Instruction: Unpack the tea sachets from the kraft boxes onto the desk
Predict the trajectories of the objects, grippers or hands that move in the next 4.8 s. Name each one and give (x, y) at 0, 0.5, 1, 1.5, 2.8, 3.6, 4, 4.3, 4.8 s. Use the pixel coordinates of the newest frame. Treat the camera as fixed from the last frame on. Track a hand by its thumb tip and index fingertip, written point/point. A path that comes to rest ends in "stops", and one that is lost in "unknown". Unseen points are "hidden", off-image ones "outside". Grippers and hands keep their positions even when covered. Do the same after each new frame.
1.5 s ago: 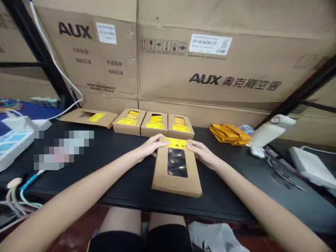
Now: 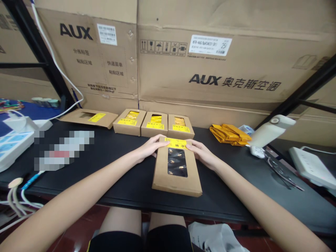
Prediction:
kraft window box with black sachets: (177, 167) (177, 167) (177, 167) (177, 166) (187, 151) (183, 164) (208, 126) (221, 117) (205, 126)
left hand: (172, 141)/(169, 142) (172, 142)/(169, 142) (172, 142)/(169, 142) (171, 142)/(168, 143) (174, 154)/(172, 142) unknown
right hand: (185, 145)/(181, 143) (185, 146)/(181, 143) (185, 146)/(181, 143) (185, 146)/(181, 144) (205, 134)/(204, 129) (198, 145)/(190, 144) (223, 129)/(213, 126) (226, 124)/(233, 121) (208, 130)/(214, 129)

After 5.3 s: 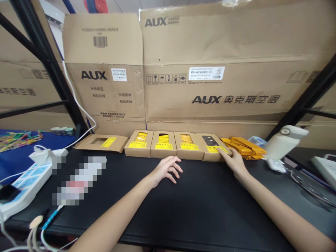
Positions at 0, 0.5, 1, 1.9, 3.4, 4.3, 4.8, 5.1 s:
empty kraft window box with yellow label: (101, 142) (101, 142) (101, 142) (100, 144) (97, 124) (180, 166) (182, 174) (181, 173)
left hand: (177, 156)/(181, 161) (180, 160)/(176, 164) (182, 166)/(181, 147) (114, 143)/(90, 140) (116, 138)/(102, 129) (172, 155)/(176, 148) (173, 161)/(174, 150) (173, 159)/(173, 149)
right hand: (217, 148)/(222, 148) (224, 149)/(238, 138) (178, 168)/(177, 156) (174, 160)/(172, 147) (180, 157)/(181, 146) (193, 158)/(188, 154) (189, 165)/(185, 157) (189, 165)/(186, 158)

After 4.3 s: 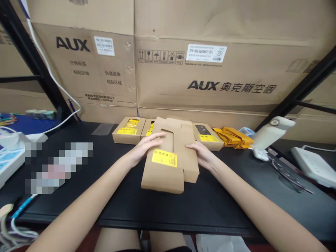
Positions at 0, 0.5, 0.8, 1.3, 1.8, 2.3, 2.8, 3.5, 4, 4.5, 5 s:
empty kraft window box with yellow label: (171, 153) (172, 160) (171, 158) (170, 160) (167, 158) (174, 166) (178, 172) (179, 177) (177, 176) (174, 179) (173, 188)
left hand: (163, 141)/(168, 134) (164, 148)/(166, 137) (164, 146)/(165, 136) (163, 149)/(165, 136) (165, 142)/(159, 126) (164, 141)/(162, 132) (168, 146)/(165, 137) (168, 144)/(168, 146) (166, 142)/(166, 144) (164, 142)/(162, 149) (166, 147)/(167, 151)
right hand: (185, 145)/(180, 141) (180, 152)/(177, 145) (180, 152)/(177, 145) (188, 137)/(182, 141) (192, 137)/(181, 138) unknown

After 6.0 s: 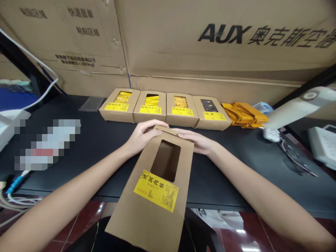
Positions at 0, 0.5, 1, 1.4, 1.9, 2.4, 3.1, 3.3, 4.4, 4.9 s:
empty kraft window box with yellow label: (159, 178) (159, 176) (157, 171) (165, 169) (180, 174) (189, 175) (193, 175) (192, 174) (198, 172) (190, 163)
left hand: (162, 131)/(167, 127) (165, 129)/(166, 128) (159, 124)/(158, 126) (154, 121)/(148, 124) (160, 125)/(169, 122) (162, 133)/(174, 126) (165, 135)/(176, 125) (166, 133)/(176, 124) (169, 136)/(179, 126) (163, 124)/(163, 121)
right hand: (176, 136)/(166, 130) (176, 136)/(165, 130) (180, 130)/(166, 129) (180, 132)/(167, 130) (180, 130)/(168, 130) (182, 129)/(169, 128) (181, 129)/(171, 131) (181, 130)/(172, 130) (180, 126)/(174, 127) (184, 121)/(180, 121)

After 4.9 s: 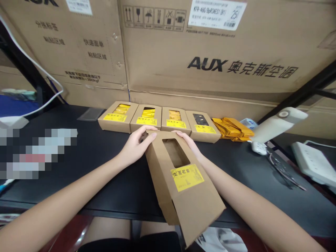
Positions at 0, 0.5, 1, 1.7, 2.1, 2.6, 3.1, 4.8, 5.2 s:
empty kraft window box with yellow label: (182, 172) (172, 173) (166, 174) (166, 175) (164, 167) (162, 165) (163, 165) (170, 128) (170, 130)
left hand: (157, 134)/(157, 131) (149, 131)/(154, 132) (148, 130)/(154, 135) (148, 129)/(154, 133) (144, 125)/(149, 130) (147, 123)/(149, 129) (153, 129)/(154, 126) unknown
right hand: (177, 132)/(173, 132) (173, 133)/(168, 136) (172, 135)/(167, 139) (171, 134)/(169, 140) (174, 131)/(166, 129) (172, 134)/(164, 128) (176, 128)/(164, 129) (186, 128)/(178, 132) (184, 129)/(180, 130)

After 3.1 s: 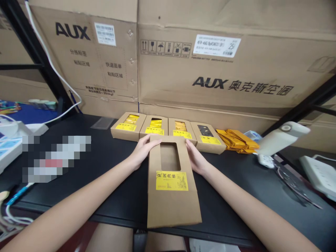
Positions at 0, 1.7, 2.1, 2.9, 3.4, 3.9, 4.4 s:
empty kraft window box with yellow label: (171, 174) (177, 139) (177, 141) (169, 140) (178, 158) (178, 161) (174, 148)
right hand: (183, 139)/(171, 140) (192, 139)/(185, 143) (190, 140)/(187, 141) (183, 153)/(182, 152) (188, 142)/(183, 147) unknown

